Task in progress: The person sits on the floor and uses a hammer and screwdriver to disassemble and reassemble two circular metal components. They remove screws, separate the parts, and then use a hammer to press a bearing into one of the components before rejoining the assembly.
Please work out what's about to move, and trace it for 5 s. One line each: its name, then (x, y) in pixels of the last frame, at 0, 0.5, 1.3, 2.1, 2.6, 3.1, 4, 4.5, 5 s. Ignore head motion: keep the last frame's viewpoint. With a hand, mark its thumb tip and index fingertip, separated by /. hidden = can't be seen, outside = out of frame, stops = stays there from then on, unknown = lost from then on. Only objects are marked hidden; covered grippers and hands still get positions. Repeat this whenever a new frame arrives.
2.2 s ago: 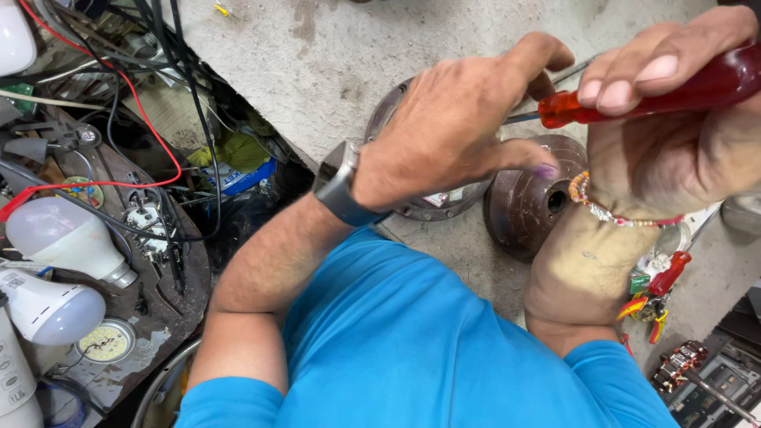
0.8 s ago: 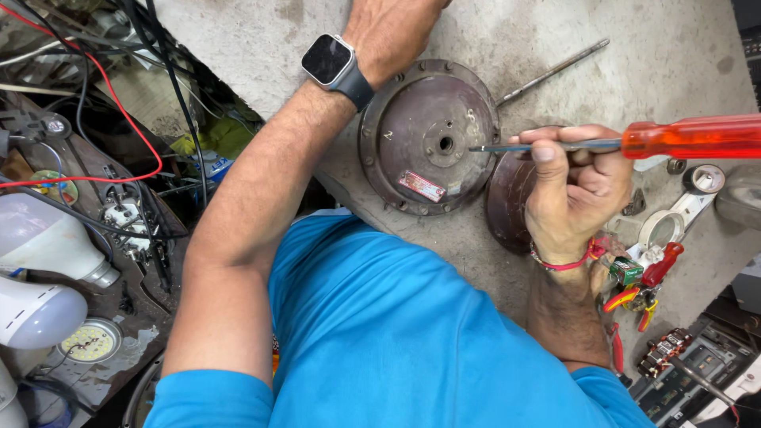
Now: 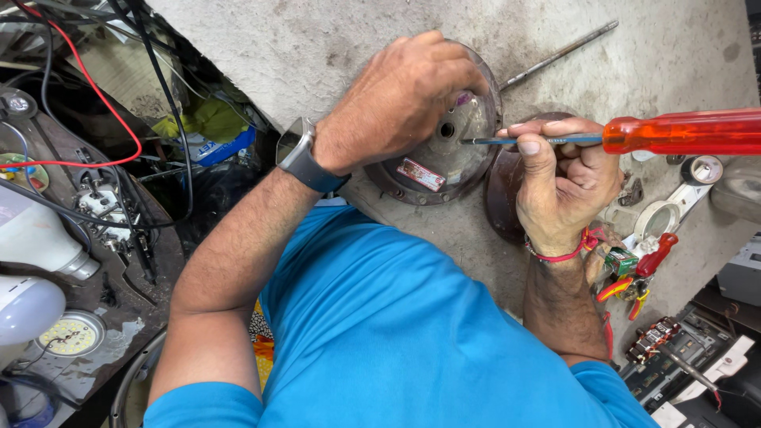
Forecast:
large red-handled screwdriver: (636, 136) (626, 134) (614, 150) (622, 169) (587, 131) (687, 143) (606, 114) (596, 141) (597, 124)
small metal screw: hidden hidden hidden hidden (471, 129) (452, 76) outside stops
left hand: (463, 95)/(480, 92) (475, 141)/(488, 130) (504, 149)/(513, 136) (473, 164)/(472, 130) (452, 141)/(461, 127) outside (435, 125)/(450, 116) (438, 124)/(453, 119) (460, 137)/(490, 108)
right hand: (531, 134)/(552, 133) (552, 160)/(600, 147) (641, 222)/(635, 109) (515, 148)/(544, 127) (510, 139)/(521, 108) (560, 132)/(588, 121) (492, 114)/(519, 111) (585, 192)/(656, 142) (561, 206)/(527, 101)

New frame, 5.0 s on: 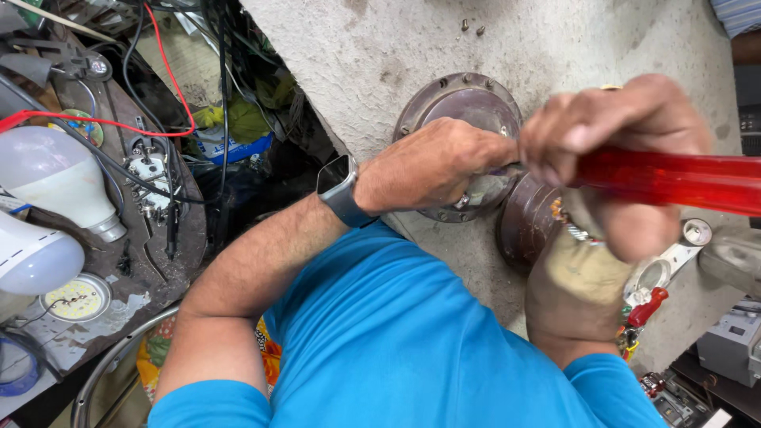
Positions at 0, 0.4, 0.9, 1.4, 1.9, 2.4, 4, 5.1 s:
large red-handled screwdriver: (624, 174) (588, 166) (608, 189) (618, 166) (705, 257) (517, 317) (567, 318) (567, 318)
wooden-handled hammer: (596, 307) (596, 307) (596, 307) (596, 307) (596, 307) (596, 307) (589, 315) (567, 276)
flat metal bearing retainer ring: (476, 158) (476, 158) (476, 158) (476, 158) (476, 158) (474, 159) (606, 133) (606, 133)
small metal screw: hidden hidden hidden (470, 160) (465, 92) (459, 23) stops
left hand: (489, 171)/(521, 150) (514, 183)/(500, 141) (489, 182)/(488, 148) (463, 160)/(464, 152) (467, 34)/(456, 27) (458, 191)/(465, 160) (564, 100)/(585, 81) (451, 205)/(467, 147)
right hand: (598, 235)/(576, 143) (524, 167)/(552, 152) (514, 172)/(554, 142) (509, 172)/(536, 148) (633, 253)/(631, 245) (487, 316)/(490, 327) (542, 325)/(565, 334) (526, 282)/(559, 239)

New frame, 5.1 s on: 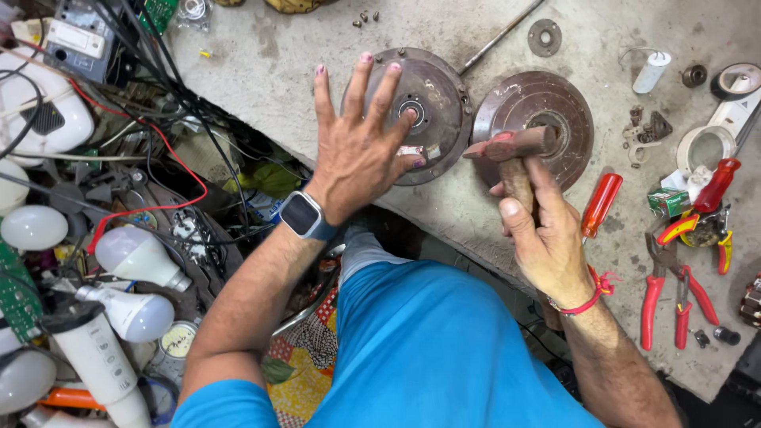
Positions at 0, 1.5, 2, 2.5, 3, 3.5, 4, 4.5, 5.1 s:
wooden-handled hammer: (515, 176) (432, 130) (434, 115) (429, 111) (429, 114) (422, 115) stops
left hand: (424, 166)/(410, 110) (411, 127)/(421, 84) (413, 127)/(431, 95) (375, 106)/(366, 42) (230, 50)/(292, 34) (214, 65)/(278, 47) (238, 55)/(301, 40) (226, 22)/(308, 10) outside
right hand: (508, 202)/(527, 150) (432, 153)/(474, 96) (425, 137)/(455, 79) (425, 122)/(442, 93) (429, 121)/(441, 95) (426, 123)/(436, 96) (427, 122)/(439, 94) (429, 121)/(442, 89) (424, 124)/(440, 96)

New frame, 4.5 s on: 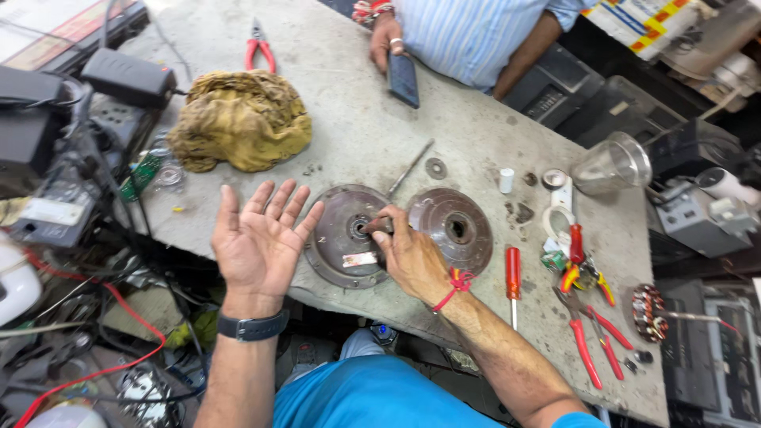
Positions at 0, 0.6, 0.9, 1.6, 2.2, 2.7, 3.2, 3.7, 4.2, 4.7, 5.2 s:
wooden-handled hammer: (379, 228) (379, 230) (380, 227) (380, 230) (382, 229) (382, 230) (382, 229) (382, 229) (404, 222) (376, 230) (377, 227)
left hand: (224, 184)/(275, 171) (165, 17)/(254, 36) (158, 170)/(209, 163) (302, 249)/(294, 235) (303, 249)/(297, 240) (304, 250)/(299, 243) (305, 248)/(297, 235) (189, 244)/(269, 206) (303, 254)/(293, 237) (247, 220)/(262, 202) (190, 202)/(236, 183)
right hand: (378, 235)/(383, 212) (375, 237)/(383, 216) (376, 236)/(385, 215) (374, 240)/(382, 219) (376, 238)/(386, 217) (377, 239)/(388, 218) (378, 237)/(386, 217) (379, 235)/(388, 216) (404, 226)/(410, 198) (375, 237)/(378, 203) (375, 239)/(383, 204)

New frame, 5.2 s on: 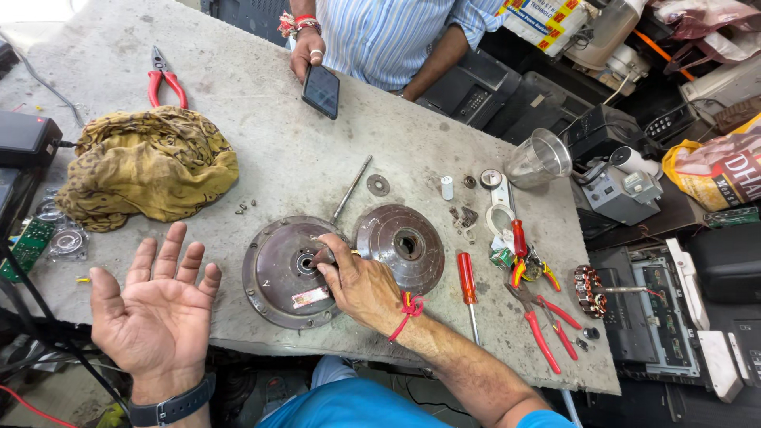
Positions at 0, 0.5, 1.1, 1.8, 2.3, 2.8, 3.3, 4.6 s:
wooden-handled hammer: (323, 258) (325, 257) (328, 259) (328, 257) (335, 240) (338, 240) (346, 214) (334, 241)
left hand: (92, 272)/(154, 234) (224, 285)/(211, 272) (229, 296)/(226, 283) (234, 296)/(228, 282) (233, 299)/(228, 286) (235, 299)/(232, 285) (230, 299)/(224, 284) (228, 287)/(218, 277)
right hand: (322, 270)/(325, 233) (323, 267)/(326, 233) (326, 269)/(329, 238) (328, 268)/(333, 238) (331, 245)/(336, 225) (337, 249)/(343, 226) (343, 225)/(351, 198) (331, 250)/(334, 220)

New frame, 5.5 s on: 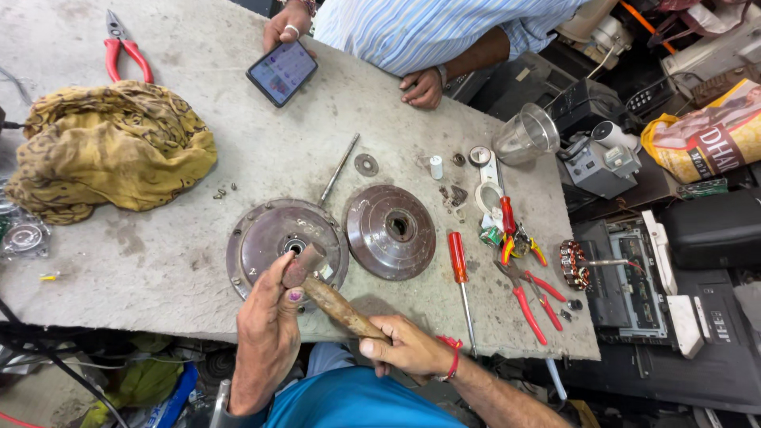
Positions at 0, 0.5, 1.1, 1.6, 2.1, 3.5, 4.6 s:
wooden-handled hammer: (333, 302) (326, 295) (309, 250) (302, 260) (301, 267) (369, 334) (312, 297)
left hand: (302, 285)/(293, 252) (307, 289)/(293, 251) (394, 334)/(380, 245) (409, 326)/(400, 244) (407, 312)/(402, 240) (408, 278)/(390, 199) (440, 374)/(424, 344)
right hand: (364, 344)/(369, 351) (358, 339)/(361, 348) (361, 342)/(350, 340) (356, 346)/(349, 341) (358, 352)/(356, 341) (351, 361)/(352, 352) (352, 371)/(347, 355)

